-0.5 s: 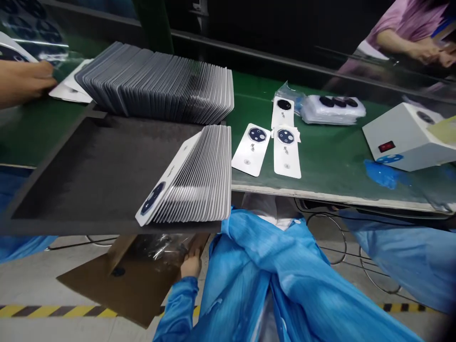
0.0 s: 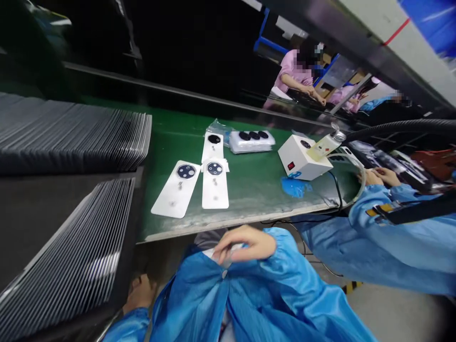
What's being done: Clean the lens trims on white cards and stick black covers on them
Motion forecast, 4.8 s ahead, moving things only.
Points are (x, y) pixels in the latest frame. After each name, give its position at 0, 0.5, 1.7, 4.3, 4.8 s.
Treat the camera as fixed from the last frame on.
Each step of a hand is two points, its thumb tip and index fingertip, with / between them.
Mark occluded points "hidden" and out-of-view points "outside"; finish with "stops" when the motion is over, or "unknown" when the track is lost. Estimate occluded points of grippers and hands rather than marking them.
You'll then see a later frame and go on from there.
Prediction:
clear plastic sheet of six black covers: (252, 137) (252, 137) (253, 137) (258, 205) (261, 206)
left hand: (157, 282)/(153, 276) (220, 251)/(218, 246) (247, 162)/(244, 157) unknown
right hand: (219, 255)/(208, 248) (235, 177)/(231, 168) (236, 137)/(236, 132) (257, 240)/(254, 215) (266, 242)/(267, 225)

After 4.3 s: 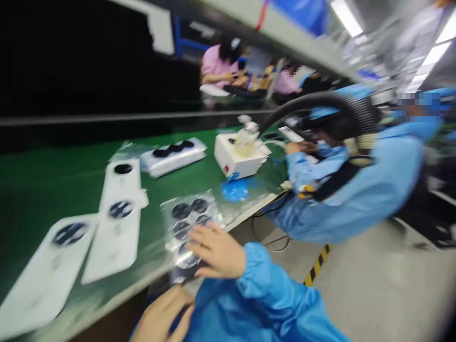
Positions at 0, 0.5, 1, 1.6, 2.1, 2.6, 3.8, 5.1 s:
clear plastic sheet of six black covers: (191, 233) (192, 232) (191, 231) (189, 232) (190, 232) (189, 233) (181, 218) (184, 217)
right hand: (192, 282)/(187, 249) (201, 281)/(198, 259) (186, 289)/(187, 286) (187, 276)/(184, 279) (189, 270)/(187, 275) (190, 269)/(187, 276) (190, 213)/(190, 215) (198, 208)/(200, 207)

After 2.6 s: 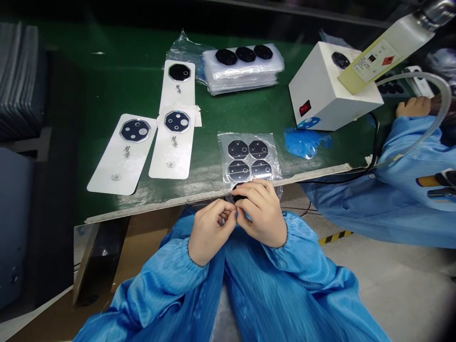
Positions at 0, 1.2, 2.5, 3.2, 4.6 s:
white card with octagonal lens trim: (173, 142) (173, 142) (173, 142) (173, 142) (231, 217)
clear plastic sheet of six black covers: (249, 171) (237, 153) (238, 153) (239, 154) (245, 147)
left hand: (232, 212)/(234, 219) (230, 204)/(235, 184) (239, 205)/(251, 189) (241, 203)/(253, 186) (233, 198)/(215, 156)
right hand: (240, 205)/(237, 210) (244, 150)/(244, 153) (253, 148)/(256, 147) (253, 81)/(257, 79) (260, 177)/(259, 145)

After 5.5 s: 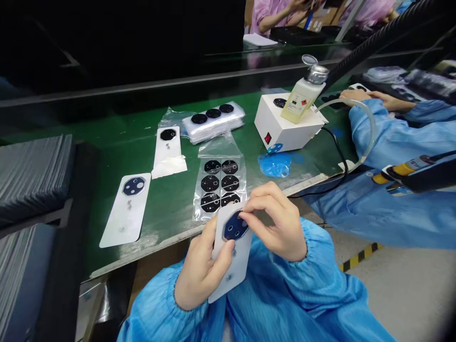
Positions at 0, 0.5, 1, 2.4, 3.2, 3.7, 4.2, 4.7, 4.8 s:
white card with octagonal lens trim: (231, 252) (231, 247) (231, 244) (224, 256) (221, 247) (220, 250) (218, 255) (218, 245) (219, 244)
left hand: (229, 239)/(233, 207) (230, 237)/(220, 199) (238, 238)/(222, 194) (222, 246)/(209, 205) (221, 246)/(212, 207) (220, 247)/(208, 207) (220, 246)/(206, 203) (221, 237)/(204, 194) (219, 235)/(202, 193)
right hand: (243, 211)/(246, 215) (242, 207)/(245, 212) (242, 205)/(245, 212) (235, 217)/(234, 223) (233, 212)/(232, 219) (228, 213)/(230, 218) (230, 219)/(229, 222) (226, 222)/(227, 225) (226, 225)/(227, 229)

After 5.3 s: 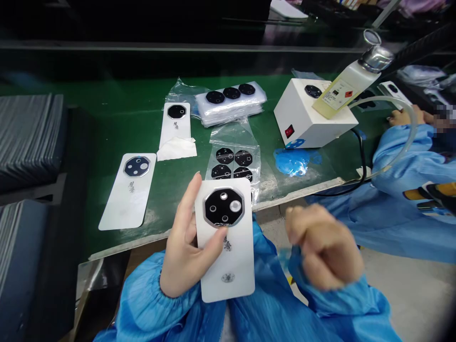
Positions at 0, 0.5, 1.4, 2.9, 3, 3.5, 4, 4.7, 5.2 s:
white card with octagonal lens trim: (226, 240) (223, 261) (232, 265) (238, 258) (239, 258) (244, 265) (203, 232) (180, 227) (191, 236)
white cleaning wipe: (177, 148) (177, 148) (177, 148) (177, 148) (177, 148) (177, 148) (177, 148) (180, 149) (222, 158)
left hand: (226, 222)/(197, 175) (230, 246)/(193, 185) (219, 225)/(202, 179) (219, 241)/(206, 192) unknown
right hand: (296, 241)/(297, 248) (293, 164)/(296, 161) (265, 251)/(248, 239) (254, 285)/(235, 254) (256, 292)/(236, 264) (271, 310)/(242, 269) (243, 248)/(232, 219) (174, 138)/(180, 136) (221, 142)/(232, 144)

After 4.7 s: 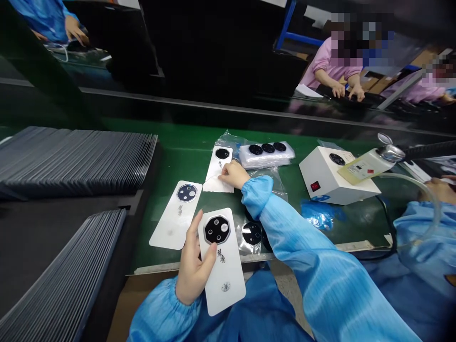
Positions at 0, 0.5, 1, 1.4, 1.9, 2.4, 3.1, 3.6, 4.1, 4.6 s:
white card with octagonal lens trim: (222, 259) (233, 271) outside (435, 336) outside outside (312, 291) (276, 259) stops
white cleaning wipe: (219, 183) (267, 205) (301, 203) (299, 202) (296, 203) (296, 202) (301, 208) (327, 196) (416, 151) (406, 149)
left hand: (214, 238)/(197, 213) (227, 245)/(207, 214) (445, 314)/(425, 289) outside/(449, 296) (374, 322)/(352, 256) (357, 310)/(347, 249) (311, 262)/(280, 214) (281, 232)/(256, 198) (287, 236)/(257, 200) (286, 238)/(256, 201)
right hand: (217, 174)/(221, 172) (269, 192)/(275, 194) (299, 194)/(299, 193) (300, 195)/(297, 194) (294, 198)/(292, 194) (292, 198)/(291, 194) (300, 196)/(300, 196) (324, 187)/(321, 186) (417, 152)/(403, 148) (416, 151)/(392, 151)

